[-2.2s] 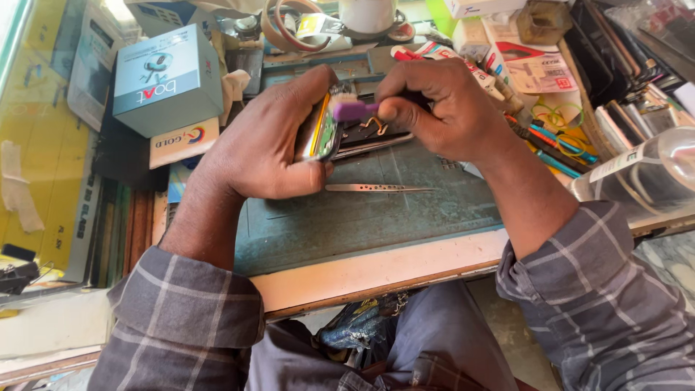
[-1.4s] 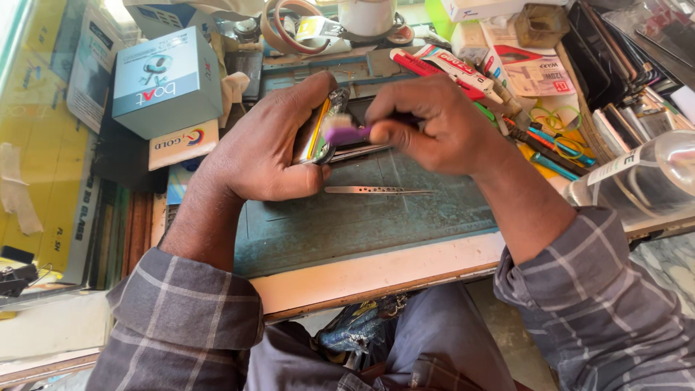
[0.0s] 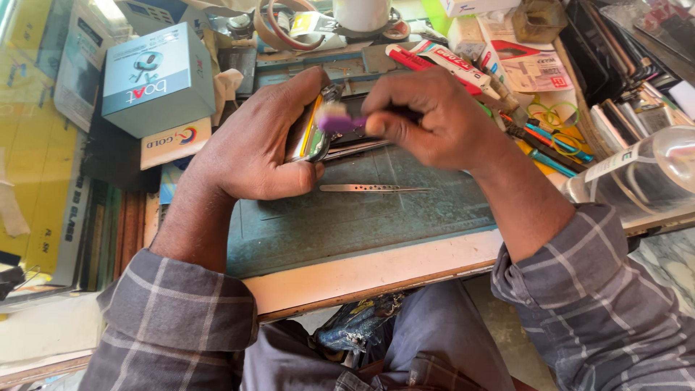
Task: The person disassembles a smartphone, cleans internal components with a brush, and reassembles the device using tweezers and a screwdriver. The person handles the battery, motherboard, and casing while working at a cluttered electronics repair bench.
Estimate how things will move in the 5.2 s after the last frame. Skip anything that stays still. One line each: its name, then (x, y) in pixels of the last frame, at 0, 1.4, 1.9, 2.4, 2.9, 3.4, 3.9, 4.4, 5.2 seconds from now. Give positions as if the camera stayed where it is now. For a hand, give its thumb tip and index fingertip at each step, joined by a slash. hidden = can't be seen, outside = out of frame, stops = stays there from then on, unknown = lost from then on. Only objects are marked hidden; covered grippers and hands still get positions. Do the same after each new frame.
purple toothbrush: (356, 123) (369, 109) (370, 100) (383, 77) (378, 80) (374, 85) (373, 95) (364, 114) (361, 100)
opened smartphone with exposed battery: (306, 133) (306, 132) (306, 132) (311, 144) (310, 143) (305, 149) (304, 147) (307, 147) (296, 145)
left hand: (315, 171)/(320, 69) (318, 166)/(311, 98) (315, 165)/(309, 101) (324, 122)/(314, 92) (313, 130)/(314, 90) (331, 124)/(320, 94) (307, 122)/(321, 89) (311, 139)/(312, 114) (301, 137)/(315, 96)
right hand: (367, 119)/(377, 115) (376, 104)/(390, 101) (380, 101)/(395, 100) (393, 78)/(405, 90) (386, 89)/(399, 93) (383, 92)/(396, 96) (380, 103)/(394, 105) (368, 123)/(384, 115) (363, 120)/(379, 109)

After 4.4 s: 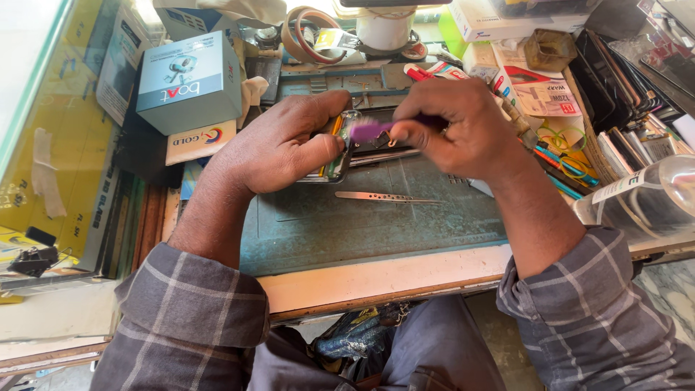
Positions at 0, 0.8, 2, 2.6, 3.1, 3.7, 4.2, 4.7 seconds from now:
purple toothbrush: (386, 128) (383, 115) (399, 86) (372, 141) (382, 116) (380, 127) (379, 126) (383, 113)
opened smartphone with exposed battery: (329, 155) (319, 152) (310, 159) (322, 161) stops
left hand: (335, 148)/(336, 125) (325, 145)/(339, 109) (305, 134)/(334, 120) (324, 140)/(338, 104) (330, 139)/(338, 97) (321, 138)/(336, 100) (323, 139)/(340, 106) (324, 135)/(336, 98)
right hand: (389, 137)/(404, 131) (384, 133)/(399, 124) (401, 94)/(419, 98) (380, 139)/(393, 132) (383, 132)/(395, 121) (382, 134)/(393, 125) (380, 136)/(393, 126) (382, 126)/(398, 119)

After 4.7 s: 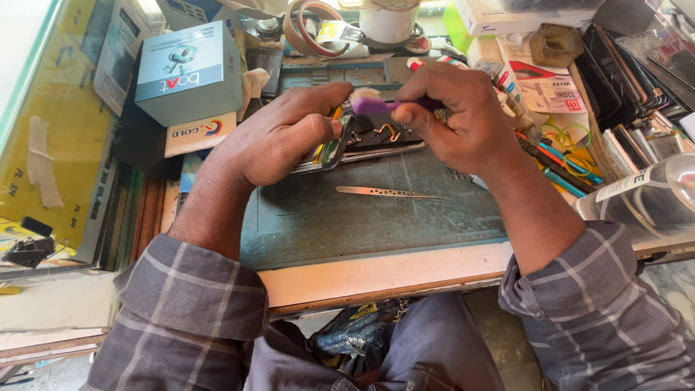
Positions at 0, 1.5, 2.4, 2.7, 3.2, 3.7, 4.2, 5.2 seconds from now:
purple toothbrush: (387, 108) (373, 108) (372, 126) stops
left hand: (326, 129)/(338, 91) (323, 121)/(352, 107) (333, 125)/(355, 100) (329, 127)/(350, 107) stops
right hand: (385, 121)/(401, 114) (378, 122)/(390, 116) (382, 128)/(394, 126) stops

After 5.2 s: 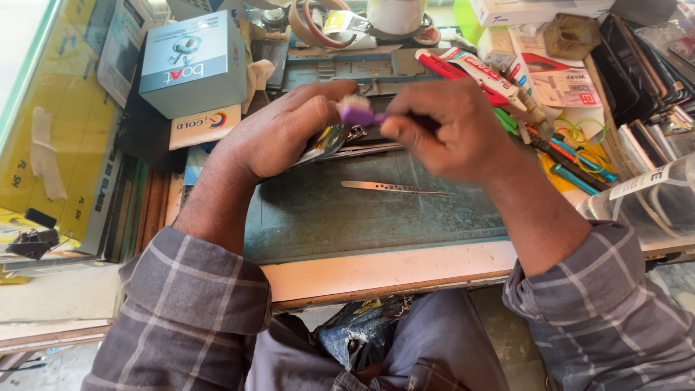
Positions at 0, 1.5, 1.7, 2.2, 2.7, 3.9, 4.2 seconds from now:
purple toothbrush: (377, 118) (378, 126) (383, 117) (385, 121) (391, 111) (388, 114) (383, 123)

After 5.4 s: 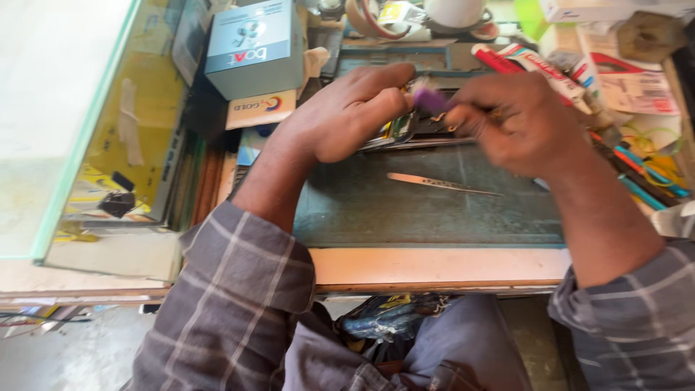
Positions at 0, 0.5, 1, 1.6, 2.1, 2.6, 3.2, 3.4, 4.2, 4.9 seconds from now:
purple toothbrush: (445, 105) (444, 107) (442, 109) (452, 101) (456, 95) (448, 107) (516, 65) (522, 84) (517, 106) (517, 106)
opened smartphone with exposed battery: (390, 130) (390, 129) (392, 131) (389, 133) (388, 132) (387, 132) (405, 172) (413, 200) (409, 219) (412, 215)
perforated metal tweezers: (439, 184) (439, 184) (439, 184) (439, 184) (439, 184) (439, 184) (439, 184) (439, 184) (439, 184) (466, 159)
left hand: (395, 102)/(399, 86) (401, 100)/(406, 78) (403, 102)/(409, 69) (400, 103)/(410, 79) (400, 102)/(409, 82) (392, 104)/(398, 97) (420, 145)/(423, 127) (429, 183)/(420, 179) (423, 209)/(420, 202) (435, 190)/(440, 175)
right hand: (448, 118)/(455, 116) (450, 119)/(459, 114) (449, 126)/(461, 115) (448, 122)/(460, 110) (447, 122)/(461, 111) (444, 124)/(462, 118) (513, 85)/(534, 81) (516, 105)/(541, 92) (464, 180)/(460, 161) (473, 172)/(470, 156)

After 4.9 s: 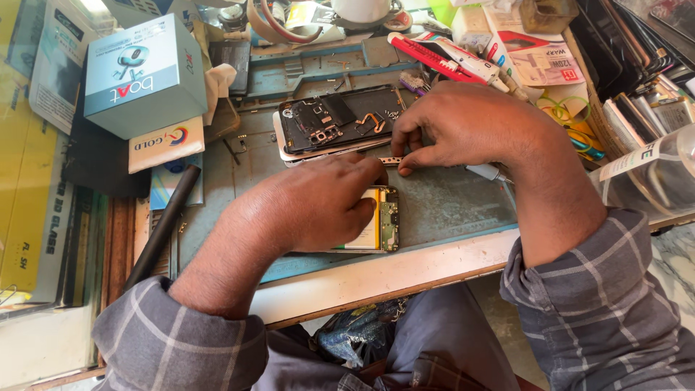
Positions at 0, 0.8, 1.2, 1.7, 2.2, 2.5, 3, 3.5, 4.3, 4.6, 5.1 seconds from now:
opened smartphone with exposed battery: (356, 226) (320, 216) stops
black motherboard cover: (323, 118) (323, 118) (323, 118) (315, 122) (317, 122) (303, 102) (322, 91) (365, 69) (366, 76) (366, 76) (347, 100)
small black speaker module: hidden hidden hidden hidden hidden hidden (312, 116) (312, 116) (312, 116) (308, 118) (281, 51)
left hand: (370, 201)/(375, 181) (329, 150)/(324, 133) (304, 128)/(284, 89) (313, 145)/(284, 92) (310, 139)/(287, 97) (293, 85)/(282, 66) (296, 62)/(300, 49) (306, 99)/(289, 84) (281, 110)/(281, 107) (290, 127)/(283, 116) (271, 63)/(255, 61)
right hand: (408, 172)/(404, 154) (403, 167)/(407, 143) (404, 114)/(409, 103) (404, 105)/(404, 96) (397, 113)/(399, 103) (392, 117)/(395, 105) (368, 105)/(368, 46) (402, 58)/(410, 48) (400, 56)/(410, 54) (402, 56)/(411, 52) (375, 81)/(381, 68)

